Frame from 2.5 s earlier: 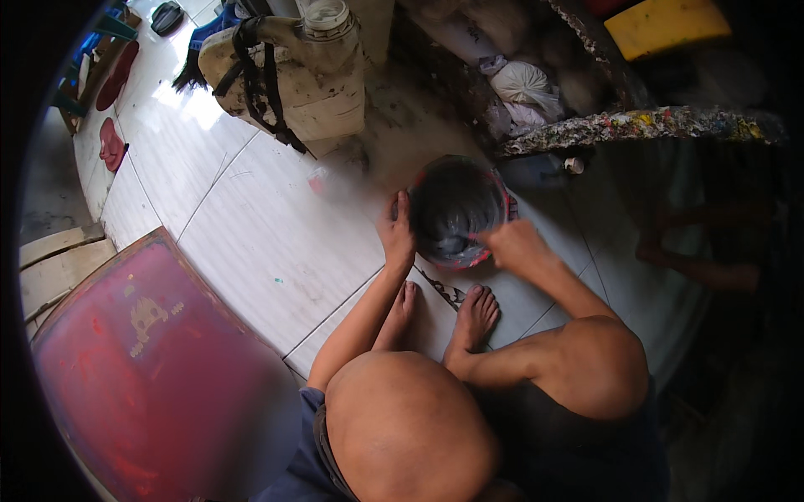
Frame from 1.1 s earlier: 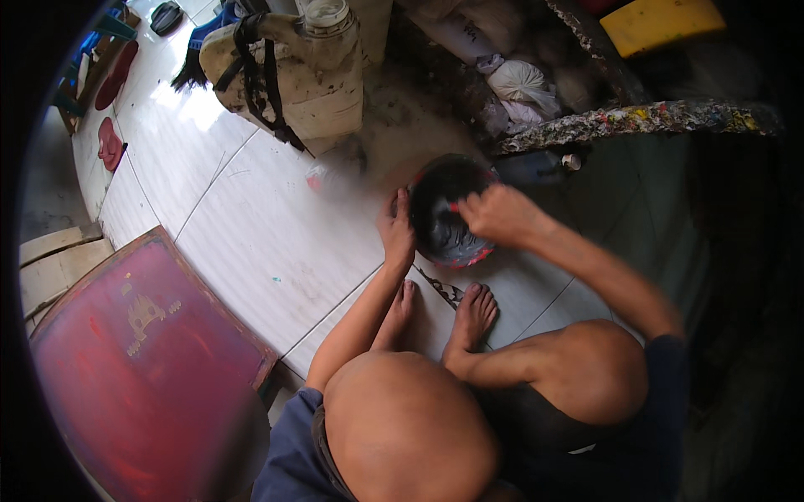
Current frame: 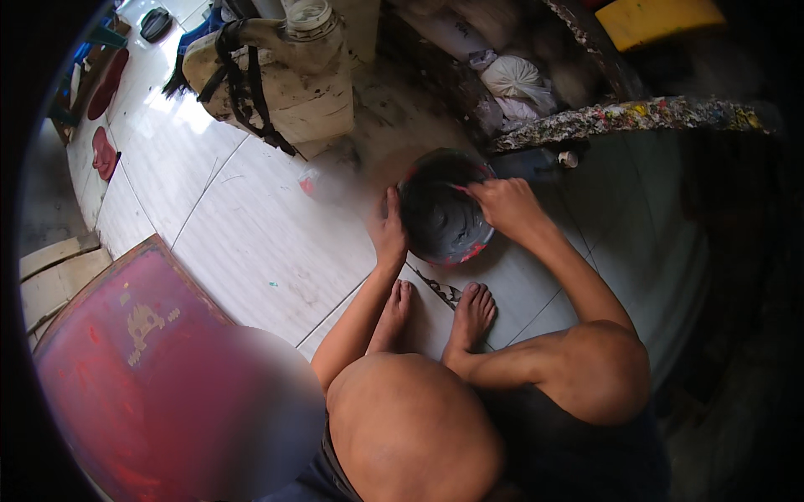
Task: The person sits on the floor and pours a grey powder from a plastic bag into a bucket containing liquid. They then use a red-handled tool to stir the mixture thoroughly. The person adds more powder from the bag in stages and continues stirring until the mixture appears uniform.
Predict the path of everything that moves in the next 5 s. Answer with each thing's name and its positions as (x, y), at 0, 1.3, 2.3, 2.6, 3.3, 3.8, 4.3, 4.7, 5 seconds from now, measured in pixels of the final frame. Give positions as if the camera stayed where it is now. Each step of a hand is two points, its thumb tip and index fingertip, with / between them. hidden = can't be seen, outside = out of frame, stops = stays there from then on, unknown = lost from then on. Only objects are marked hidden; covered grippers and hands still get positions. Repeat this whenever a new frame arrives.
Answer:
red-handled stirring tool: (462, 188) (457, 214) (454, 234) (466, 231) (464, 217) (470, 218) (485, 198) stops
small plastic bag of grey material: (329, 176) (329, 176) (329, 176) (329, 176) (329, 176) (329, 176) (321, 174) (328, 236) (427, 288)
left hand: (391, 190)/(399, 187) (395, 180)/(402, 178) (391, 182)/(398, 178) (388, 182)/(394, 177) (402, 177)/(407, 173) (379, 185)/(382, 179) (342, 179)/(306, 158) (328, 258)/(317, 212) (429, 309)/(422, 278)
right hand: (480, 200)/(471, 189) (466, 219)/(467, 221) (463, 238)/(467, 240) (473, 222)/(477, 228) (470, 222)/(472, 226) (476, 218)/(485, 222) (506, 199)/(516, 184) (484, 283)/(480, 276) (439, 284)/(437, 276)

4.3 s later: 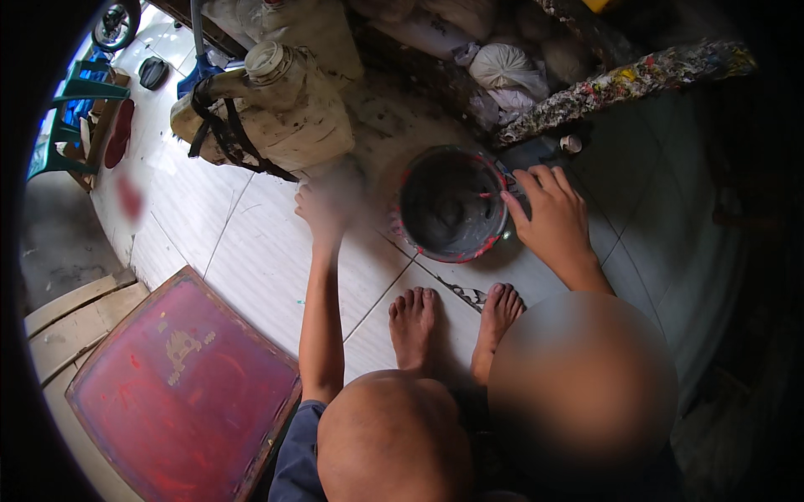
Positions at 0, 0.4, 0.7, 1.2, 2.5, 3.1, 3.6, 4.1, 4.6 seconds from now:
small plastic bag of grey material: (334, 192) (346, 251) (444, 292) (466, 276) (476, 254) (481, 237) (491, 239) (530, 227) (711, 134)
left hand: (356, 194)/(318, 178) (346, 273)/(332, 230) (448, 316)/(441, 284) (466, 319)/(446, 292) (492, 283)/(488, 267) (504, 264)/(500, 241) (511, 259)/(501, 235) (538, 277)/(527, 217) (395, 164)/(384, 165)
right hand: (513, 196)/(522, 179) (500, 286)/(497, 278) (453, 291)/(453, 282) (448, 274)/(459, 266) (463, 243)/(476, 248) (473, 229)/(477, 231) (482, 224)/(497, 221) (544, 233)/(540, 204) (702, 121)/(701, 112)

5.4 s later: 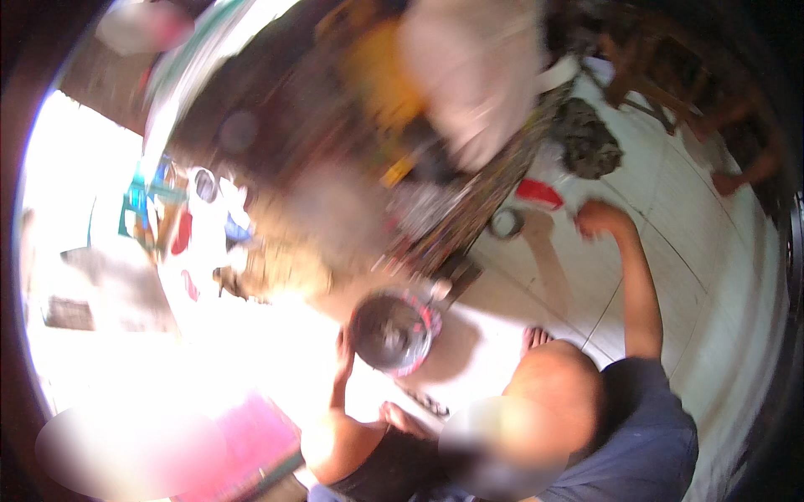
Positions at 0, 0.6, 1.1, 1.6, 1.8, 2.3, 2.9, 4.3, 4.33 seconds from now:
red-rimmed mixing bucket: (392, 331) (461, 328) (459, 335) (465, 334) (465, 335) (464, 336) (469, 334) stops
red-handled stirring tool: hidden (473, 334) (465, 344) (461, 329) (474, 338) (479, 330) (465, 352) (463, 339) (468, 350)
left hand: (350, 330)/(355, 334) (407, 335)/(412, 336) (401, 336)/(413, 329) (408, 333)/(417, 328) (409, 336)/(419, 333) (409, 334)/(418, 330) (410, 332)/(419, 328) (417, 334)/(424, 330) (417, 334)/(423, 330)
right hand: (568, 214)/(576, 224) (479, 341)/(488, 340) (471, 357)/(476, 354) (470, 344)/(472, 339) (478, 346)/(481, 343) (484, 336)/(491, 335) (469, 353)/(480, 350) (470, 348)/(478, 343) (476, 347)/(484, 344)

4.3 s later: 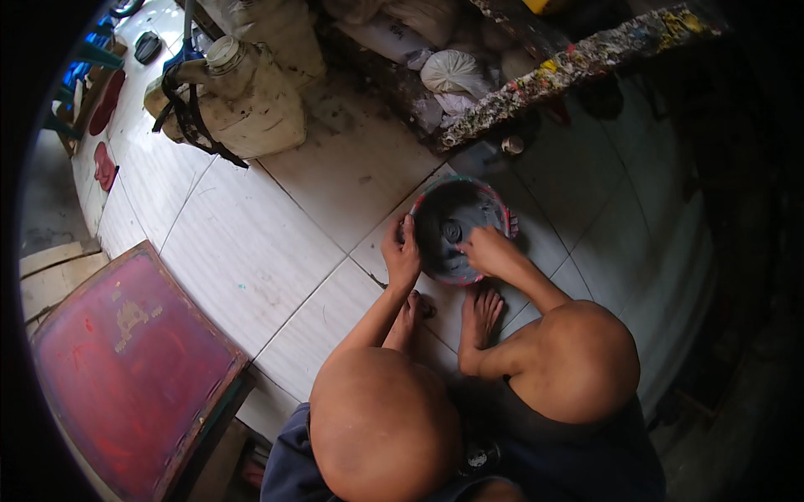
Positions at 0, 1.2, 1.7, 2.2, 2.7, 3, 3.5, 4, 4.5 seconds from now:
red-handled stirring tool: (459, 246) (498, 218) (479, 257) (462, 214) (473, 263) (476, 259) (487, 257) (459, 214) (460, 228)
left hand: (411, 218)/(414, 216) (422, 217)/(423, 211) (419, 216)/(421, 214) (417, 212)/(420, 215) (417, 214)/(420, 214) (420, 213)/(421, 214) (421, 209)/(421, 210) (436, 196)/(436, 199) (443, 196)/(442, 198)
right hand: (471, 243)/(478, 240) (511, 236)/(510, 225) (492, 254)/(497, 258) (488, 233)/(484, 222) (481, 256)/(488, 259) (481, 247)/(490, 247) (482, 252)/(491, 254) (475, 230)/(475, 227) (481, 257)/(479, 252)

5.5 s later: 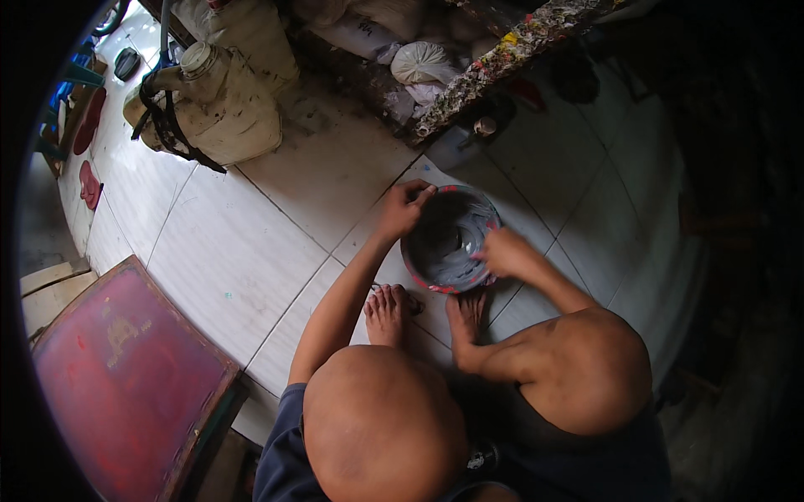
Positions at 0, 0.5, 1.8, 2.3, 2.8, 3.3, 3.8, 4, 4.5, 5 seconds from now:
red-handled stirring tool: (475, 255) (456, 257) (454, 227) (482, 239) (464, 215) (461, 207) (482, 246) (477, 218) (466, 215) (467, 225)
left hand: (434, 188)/(433, 189) (435, 190)/(432, 192) (424, 189)/(424, 195) (428, 194)/(429, 200) (420, 200)/(420, 204) (421, 202)/(421, 206) (418, 205)/(419, 208) (421, 202)/(421, 206) (416, 202)/(415, 200) (410, 205)/(409, 209)
right hand: (474, 249)/(487, 250) (471, 255)/(477, 258) (469, 246)/(475, 240) (484, 258)/(490, 255) (481, 239)/(486, 230) (482, 227)/(485, 220) (498, 264)/(499, 257) (486, 240)/(490, 238) (479, 238)/(482, 236) (480, 246)/(484, 243)

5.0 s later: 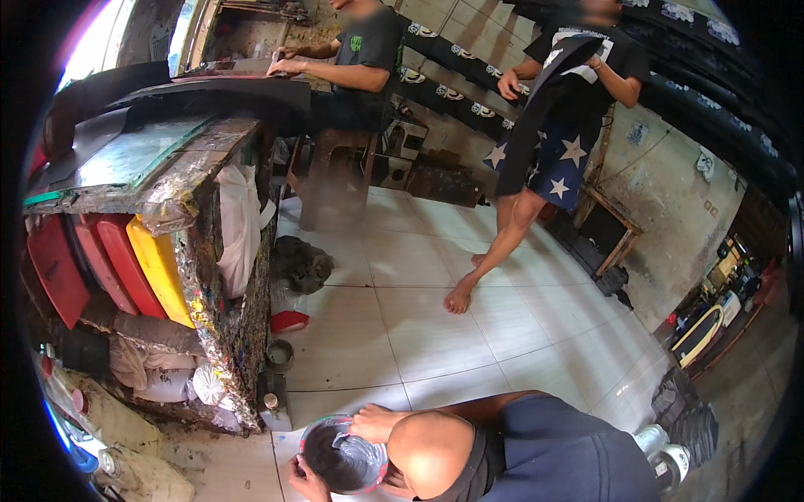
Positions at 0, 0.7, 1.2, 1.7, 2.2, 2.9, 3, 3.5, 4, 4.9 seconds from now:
red-rimmed mixing bucket: (343, 454) (348, 453) (351, 442) (351, 441) (349, 442) (347, 445) (350, 443) stops
red-handled stirring tool: (344, 434) (327, 437) (379, 443) (370, 450) (357, 443) (371, 429) (334, 425) (346, 419) (334, 414) (365, 437)
left hand: (300, 457)/(304, 458) (302, 451)/(308, 447) (309, 440)/(314, 436) (309, 441)/(314, 439) (310, 442)/(313, 440) (306, 443)/(310, 439) (309, 442)/(312, 438) (313, 443)/(316, 439) (319, 450)/(317, 445) (319, 456)/(316, 450)
right hand: (366, 436)/(366, 432) (344, 444)/(343, 440) (381, 439)/(387, 442) (370, 441)/(377, 441) (366, 436)/(373, 434) (375, 429)/(374, 427) (358, 416)/(356, 413) (366, 417)/(361, 415) (361, 411)/(356, 405) (371, 433)/(378, 433)

